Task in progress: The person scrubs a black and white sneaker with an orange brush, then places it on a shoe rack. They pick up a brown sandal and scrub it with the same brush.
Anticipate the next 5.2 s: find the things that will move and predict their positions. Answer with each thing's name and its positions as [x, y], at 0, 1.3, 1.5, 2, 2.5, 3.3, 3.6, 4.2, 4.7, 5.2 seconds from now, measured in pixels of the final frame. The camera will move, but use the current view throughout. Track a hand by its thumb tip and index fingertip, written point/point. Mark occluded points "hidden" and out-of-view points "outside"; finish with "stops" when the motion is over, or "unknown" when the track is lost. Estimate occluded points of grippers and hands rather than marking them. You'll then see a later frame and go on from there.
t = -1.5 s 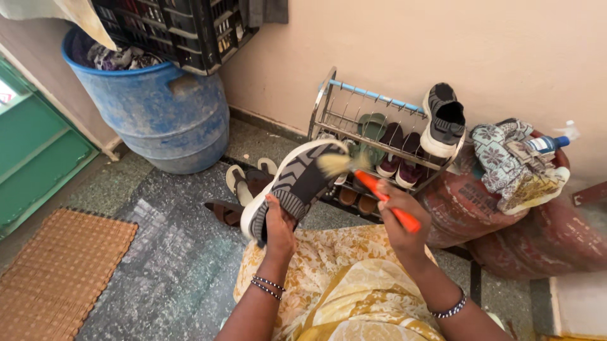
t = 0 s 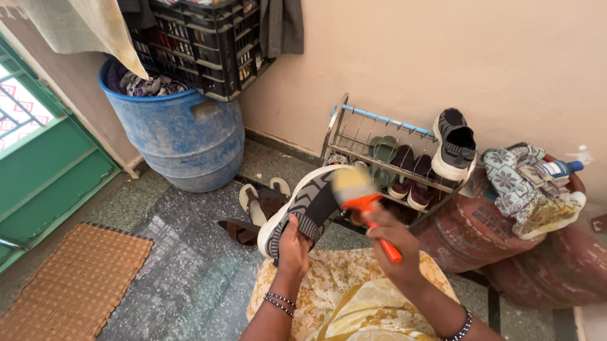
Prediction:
black and white sneaker: [305, 207] [302, 207] [302, 205] [297, 210] [288, 216] [298, 212] [284, 216] [302, 215] [301, 223] [313, 220]
orange-handled brush: [364, 207] [343, 237] [357, 220] [389, 189] [382, 190] [393, 164] [336, 204] [367, 189] [333, 196] [360, 197]
left hand: [291, 217]/[304, 209] [291, 217]/[305, 212] [287, 216]/[302, 210] [314, 221]/[315, 231] [310, 226]/[311, 225] [319, 226]/[320, 227] [313, 228]/[313, 220] [322, 229]/[321, 233] [322, 237]/[325, 235] [322, 244]/[325, 244]
right hand: [370, 236]/[370, 235] [362, 254]/[361, 250] [378, 240]/[377, 236] [412, 199]/[419, 192] [386, 190]/[385, 185] [373, 178]/[375, 173] [356, 193]/[359, 186] [369, 191]/[371, 187] [361, 194]/[361, 186] [369, 195]/[369, 188]

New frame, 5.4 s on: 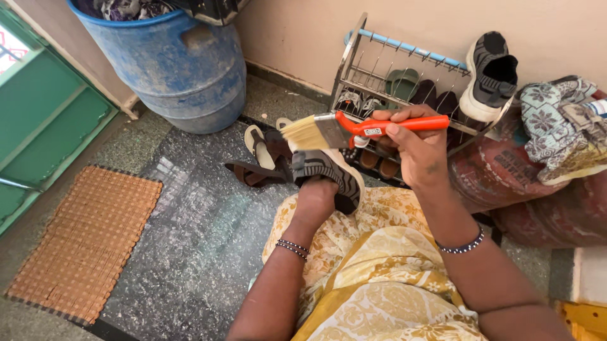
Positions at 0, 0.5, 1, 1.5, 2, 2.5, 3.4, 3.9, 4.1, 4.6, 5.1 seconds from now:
black and white sneaker: [326, 170] [325, 174] [320, 171] [305, 163] [301, 162] [298, 161] [311, 166] [311, 161] [302, 164] [320, 153] [319, 154]
orange-handled brush: [360, 128] [414, 159] [366, 147] [378, 173] [396, 163] [361, 156] [357, 161] [386, 158] [367, 151] [388, 151] [370, 155]
left hand: [332, 191]/[334, 192] [329, 197]/[333, 198] [324, 191]/[328, 191] [316, 182]/[321, 182] [316, 177]/[313, 180] [317, 183]/[317, 186] [320, 193]/[325, 194] [320, 188]/[325, 187] [314, 185]/[318, 186] [320, 181]/[322, 180] [319, 179]/[322, 178]
right hand: [393, 131]/[399, 123] [412, 159]/[417, 156] [391, 149]/[395, 144] [387, 172]/[387, 167] [395, 167]/[398, 162] [391, 157]/[395, 150] [390, 155]/[393, 148] [401, 163]/[400, 156] [388, 172]/[394, 163] [404, 169]/[405, 165] [385, 170]/[385, 164]

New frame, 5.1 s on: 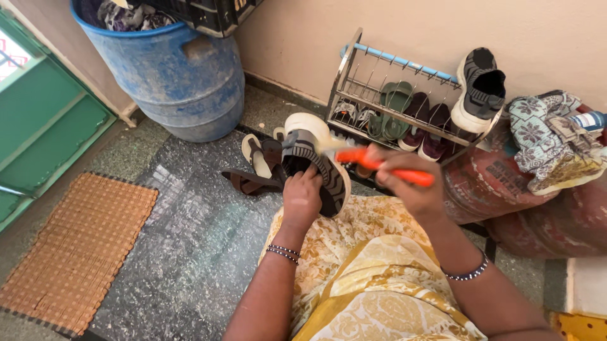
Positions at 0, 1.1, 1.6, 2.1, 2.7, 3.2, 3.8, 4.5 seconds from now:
black and white sneaker: [316, 161] [315, 162] [351, 160] [372, 156] [350, 167] [297, 178] stops
orange-handled brush: [365, 160] [382, 204] [416, 180] [386, 160] [360, 201] [389, 176] [396, 155] [367, 162]
left hand: [316, 185]/[319, 184] [314, 187]/[317, 187] [346, 206]/[357, 196] [357, 195]/[364, 175] [321, 171]/[338, 177] [299, 168]/[313, 170] [308, 171]/[319, 172] [304, 171]/[314, 173]
right hand: [380, 175]/[380, 169] [388, 199]/[384, 197] [355, 180]/[357, 162] [373, 161]/[381, 149] [352, 198]/[350, 176] [393, 186]/[392, 174] [397, 166]/[398, 158] [372, 187]/[374, 178]

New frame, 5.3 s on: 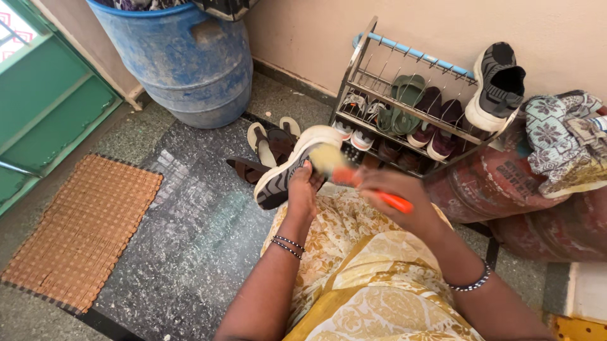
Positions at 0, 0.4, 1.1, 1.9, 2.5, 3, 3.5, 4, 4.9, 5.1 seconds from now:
black and white sneaker: [296, 167] [297, 168] [335, 192] [336, 205] [338, 206] [339, 206] [335, 208] [330, 207] [363, 141] [391, 114]
orange-handled brush: [353, 178] [357, 185] [384, 167] [417, 155] [397, 182] [414, 155] [408, 167] [407, 166] [423, 164] [404, 171]
left hand: [307, 163]/[314, 164] [302, 165]/[310, 167] [310, 158]/[319, 173] [321, 163]/[335, 183] [319, 162]/[342, 183] [320, 161]/[342, 183] [317, 163]/[332, 181] [319, 166]/[327, 183] [356, 188]/[362, 180] [379, 165]/[392, 151]
right hand: [366, 194]/[366, 185] [367, 196]/[362, 188] [397, 172]/[394, 160] [431, 146]/[438, 142] [415, 175]/[422, 165] [422, 151]/[428, 150] [424, 159]/[432, 152] [429, 160]/[435, 154] [417, 163]/[417, 157] [393, 177]/[396, 164]

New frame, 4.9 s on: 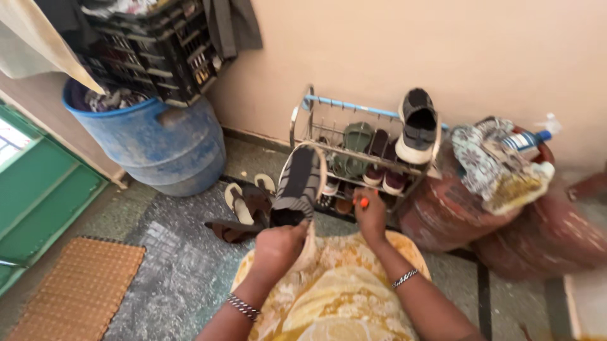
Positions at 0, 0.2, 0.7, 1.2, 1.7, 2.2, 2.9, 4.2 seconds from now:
black and white sneaker: [299, 191] [321, 162] [382, 96] [387, 105] [389, 103] [386, 111] [385, 112] [380, 130]
orange-handled brush: [364, 202] [355, 210] [334, 219] [341, 225] [337, 228] hidden hidden [325, 264]
left hand: [299, 233]/[305, 225] [316, 210]/[326, 195] [386, 124]/[386, 126] [397, 134]/[398, 137] [388, 144]/[366, 121] [385, 145]/[365, 121] [382, 152]/[360, 124] [292, 151]/[301, 146]
right hand: [359, 202]/[357, 196] [348, 217]/[346, 205] [325, 226]/[325, 221] [321, 229]/[320, 224] [314, 234]/[316, 229] [313, 236]/[315, 233] [318, 237]/[322, 234] [300, 270]/[295, 235]

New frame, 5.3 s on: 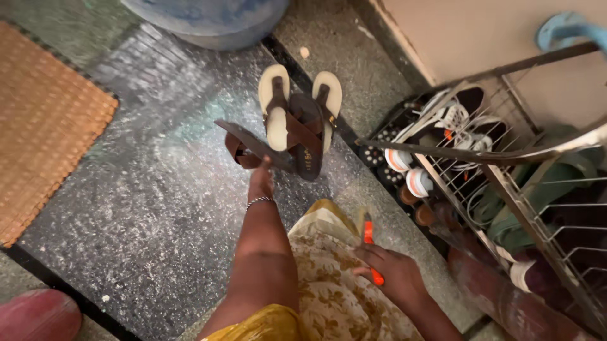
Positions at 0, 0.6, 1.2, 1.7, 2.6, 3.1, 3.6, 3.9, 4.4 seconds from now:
orange-handled brush: [370, 242] [369, 218] [384, 213] [443, 239] [477, 302] [453, 315] [442, 300] [425, 293] outside
brown cross-strap sandal: [252, 148] [252, 139] [250, 127] [327, 138] [583, 109] [554, 77] [545, 79] [502, 84] [491, 148]
brown cross-strap sandal: [304, 135] [304, 135] [289, 134] [377, 170] outside outside outside stops
left hand: [267, 152]/[268, 156] [280, 156]/[268, 156] [272, 138]/[265, 137] [342, 164]/[333, 168] [595, 137]/[573, 132] [566, 86]/[557, 66] [526, 60]/[526, 6] [502, 50]/[509, 12] [451, 176]/[429, 126]
right hand: [356, 274]/[356, 251] [358, 245]/[356, 232] [375, 244]/[376, 226] [436, 276]/[442, 257] [466, 335]/[472, 327] outside outside [424, 337]/[428, 334] outside

